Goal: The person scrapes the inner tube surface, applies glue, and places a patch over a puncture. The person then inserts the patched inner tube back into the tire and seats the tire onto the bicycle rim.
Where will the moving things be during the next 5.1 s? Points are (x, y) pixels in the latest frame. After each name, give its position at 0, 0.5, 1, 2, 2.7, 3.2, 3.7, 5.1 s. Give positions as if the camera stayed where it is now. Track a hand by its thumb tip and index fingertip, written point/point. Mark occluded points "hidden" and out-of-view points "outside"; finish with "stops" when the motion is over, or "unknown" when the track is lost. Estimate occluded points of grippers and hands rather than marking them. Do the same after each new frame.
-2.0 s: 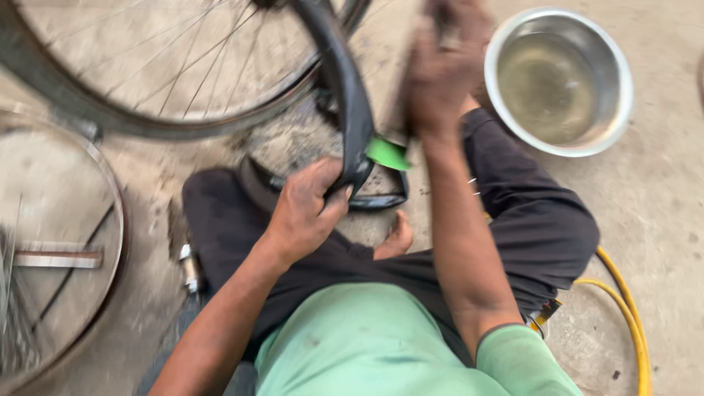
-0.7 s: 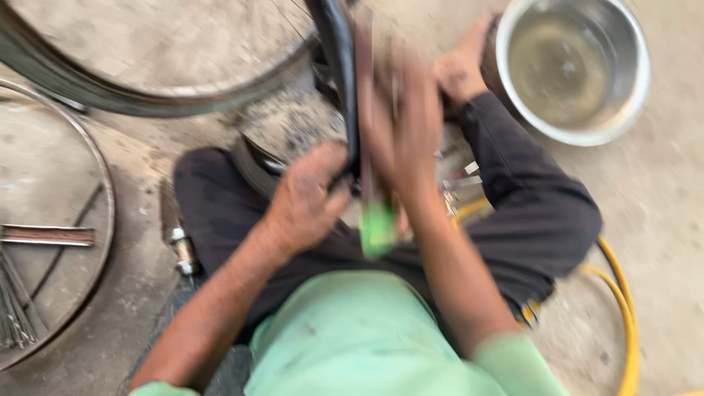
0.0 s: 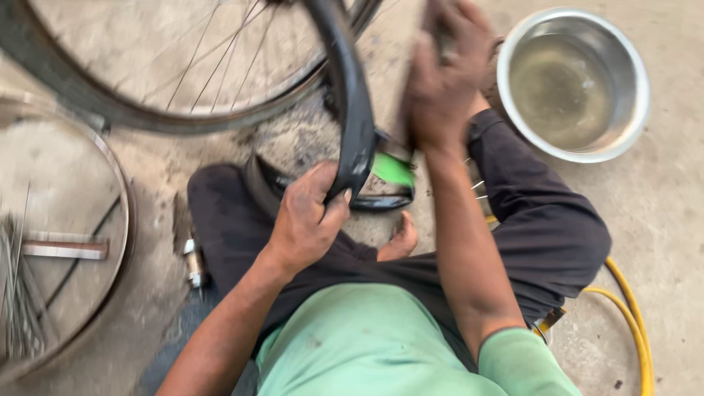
black bicycle inner tube: (356, 137) (367, 138) (365, 135) (371, 129) (365, 130) (344, 154) (352, 129) (338, 138)
red sandpaper block with green end: (409, 93) (423, 105) (426, 100) (445, 116) (387, 192) (421, 178) (366, 237) (425, 151)
left hand: (345, 191)/(348, 173) (348, 193)/(358, 170) (348, 195)/(357, 170) (352, 192)/(360, 171) (355, 199)/(360, 177) (332, 207)/(350, 182) (336, 206)/(346, 185) (329, 197)/(334, 178)
right hand: (423, 51)/(438, 23) (437, 59)/(453, 45) (437, 42)/(453, 26) (452, 81)/(470, 56) (384, 131)/(407, 101) (423, 144)/(426, 124) (366, 220)/(377, 180) (435, 122)/(439, 101)

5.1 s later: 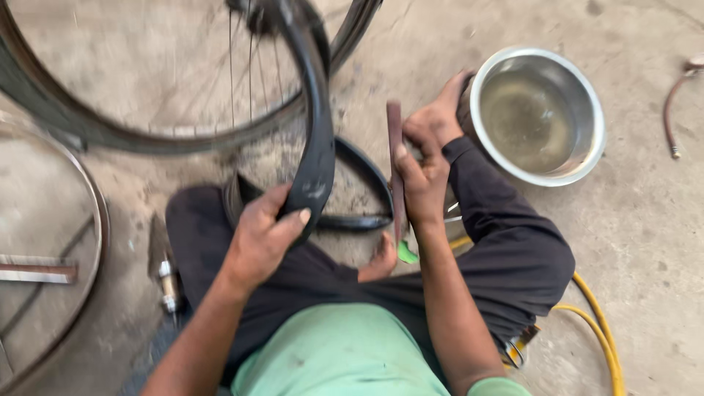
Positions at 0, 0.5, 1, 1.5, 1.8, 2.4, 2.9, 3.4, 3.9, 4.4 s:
black bicycle inner tube: (318, 160) (314, 161) (324, 164) (322, 160) (313, 163) (321, 168) (327, 170) (338, 170) (339, 182) (323, 181)
red sandpaper block with green end: (397, 176) (400, 204) (393, 144) (393, 135) (330, 147) (359, 129) (374, 122) (381, 131) (376, 135) (397, 219)
left hand: (308, 214)/(312, 197) (303, 209)/(314, 187) (309, 213)/(314, 191) (308, 215)/(314, 196) (312, 221)/(313, 203) (311, 217)/(315, 195) (314, 219)/(317, 188) (326, 223)/(331, 195) (325, 233)/(332, 200) (323, 226)/(333, 207)
right hand: (405, 150)/(409, 132) (394, 189)/(403, 157) (394, 116)/(403, 96) (389, 102)/(396, 86) (330, 113)/(338, 93) (373, 78)/(385, 53) (388, 73)/(401, 54) (395, 84)/(407, 65) (392, 84)/(406, 67) (397, 194)/(388, 184)

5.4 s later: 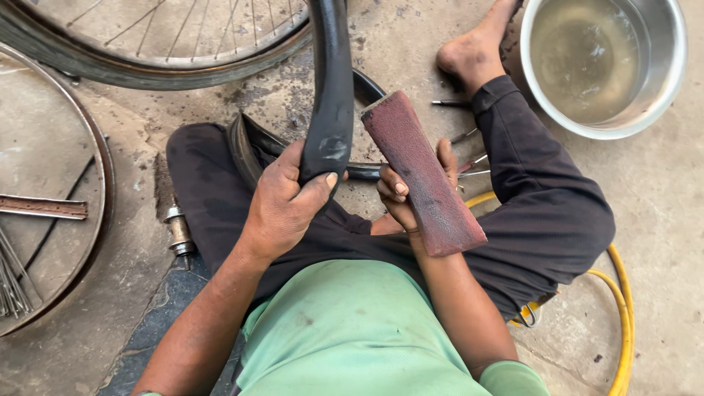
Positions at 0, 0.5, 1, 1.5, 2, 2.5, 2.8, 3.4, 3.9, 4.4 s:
black bicycle inner tube: (331, 126) (332, 132) (335, 132) (324, 111) (330, 112) (335, 105) (346, 110) (354, 80) (359, 82) (354, 76)
red sandpaper block with green end: (424, 174) (477, 171) (448, 178) (350, 173) (346, 151) (359, 128) (418, 169) (364, 204) (367, 201) (358, 195)
left hand: (332, 176)/(338, 155) (332, 174)/(336, 155) (333, 175)/(335, 161) (331, 180)/(325, 170) (332, 181)/(333, 169) (335, 181)/(330, 165) (332, 175)/(332, 156) (340, 184)/(346, 154) (339, 183)/(341, 165) (333, 188)/(342, 159)
right hand: (444, 141)/(398, 143) (490, 142)/(476, 115) (445, 155)/(449, 119) (341, 146)/(356, 103) (347, 112)/(366, 76) (355, 80)/(371, 47) (416, 131)/(432, 88) (363, 143)/(385, 97) (362, 161)/(383, 117) (363, 139)/(370, 93)

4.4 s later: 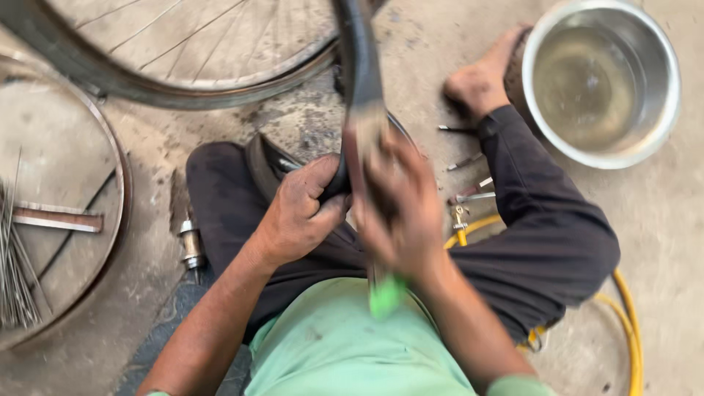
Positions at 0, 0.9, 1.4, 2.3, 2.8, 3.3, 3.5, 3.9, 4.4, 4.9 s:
black bicycle inner tube: (363, 90) (348, 125) (348, 123) (353, 149) (333, 142) (337, 164) (340, 148) (334, 156) (364, 150) (346, 154)
red sandpaper block with green end: (368, 204) (403, 200) (398, 197) (418, 195) (414, 192) outside (699, 377) (575, 273) (572, 320) (502, 346)
left hand: (342, 197)/(352, 170) (334, 193)/(337, 170) (334, 195)/(339, 168) (348, 202)/(360, 169) (329, 187)/(330, 155) (336, 167)/(337, 138) (332, 149)/(339, 126) (332, 152)/(335, 134) (358, 181)/(359, 147) (342, 202)/(320, 146)
right hand: (373, 150)/(380, 106) (403, 157)/(411, 131) (417, 103)/(432, 74) (422, 165)/(410, 157) (430, 161)/(410, 148) (690, 306)/(675, 285) (691, 333)/(682, 325) (508, 268)/(527, 256) (552, 258)/(558, 238) (554, 225)/(569, 210)

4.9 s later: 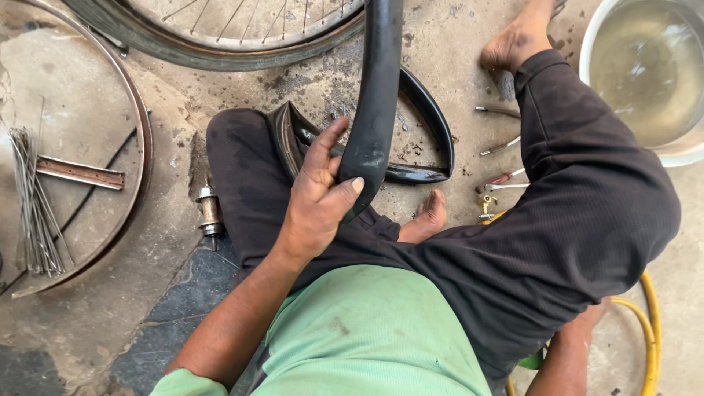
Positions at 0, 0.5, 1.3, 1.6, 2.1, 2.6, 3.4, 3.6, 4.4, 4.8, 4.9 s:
black bicycle inner tube: (372, 132) (378, 132) (392, 133) (390, 134) (389, 132) (388, 139) (376, 111) (375, 119) (381, 131) (375, 130) (375, 131)
red and yellow glue tube: hidden hidden hidden hidden (502, 193) (424, 204) (435, 176) (444, 159) (438, 178) (432, 188) (431, 188)
small black glue cap: hidden hidden hidden hidden (435, 196) (414, 196) (369, 196) (368, 196) (361, 198) stops
left hand: (360, 184)/(344, 119) (356, 189)/(321, 116) (373, 205)/(350, 125) (378, 214)/(351, 124) (370, 233)/(362, 148) (387, 230)/(376, 219) (376, 200)/(376, 194) (372, 199)/(377, 202) (378, 213)/(381, 201) (376, 206)/(381, 197) (376, 207)/(381, 198)
right hand: (584, 242)/(603, 228) outside outside outside (503, 179)/(498, 153) (437, 197)/(422, 181) (464, 171)/(443, 151) (480, 154)/(454, 134) (474, 189)/(467, 155) (483, 178)/(446, 164) (481, 177)/(444, 165)

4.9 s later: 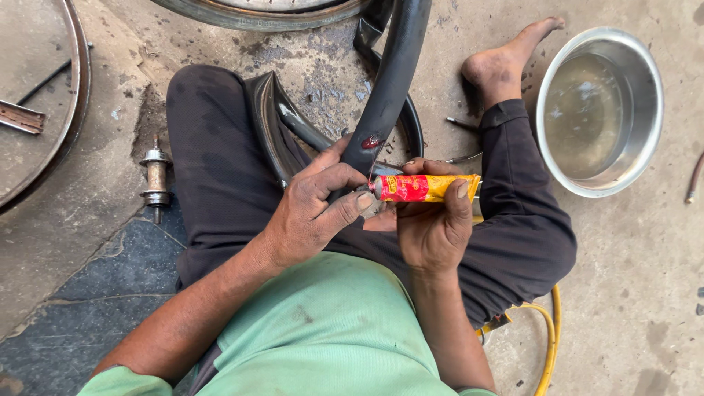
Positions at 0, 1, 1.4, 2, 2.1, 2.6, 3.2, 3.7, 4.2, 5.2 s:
red and yellow glue tube: (426, 188) (439, 187) (460, 205) (414, 176) (406, 171) (411, 159) (393, 173) (442, 192) (416, 184) (429, 175)
small black glue cap: (366, 187) (386, 189) hidden hidden hidden hidden hidden (400, 217) (366, 190) hidden
left hand: (369, 199)/(369, 190) (371, 209)/(360, 184) (355, 171)/(360, 145) (363, 176)/(360, 158) (361, 175)/(361, 157) (363, 178)/(363, 160) (359, 178)/(362, 154) (361, 197)/(350, 158) (374, 196)/(366, 187) (371, 186)/(361, 182)
right hand: (467, 185)/(433, 168) (485, 182)/(446, 170) (468, 191)/(458, 170) (403, 182)/(382, 141) (397, 181)/(371, 147) (392, 175)/(362, 149) (393, 180)/(359, 154) (487, 157)/(488, 134) (449, 176)/(446, 147) (441, 189)/(469, 169)

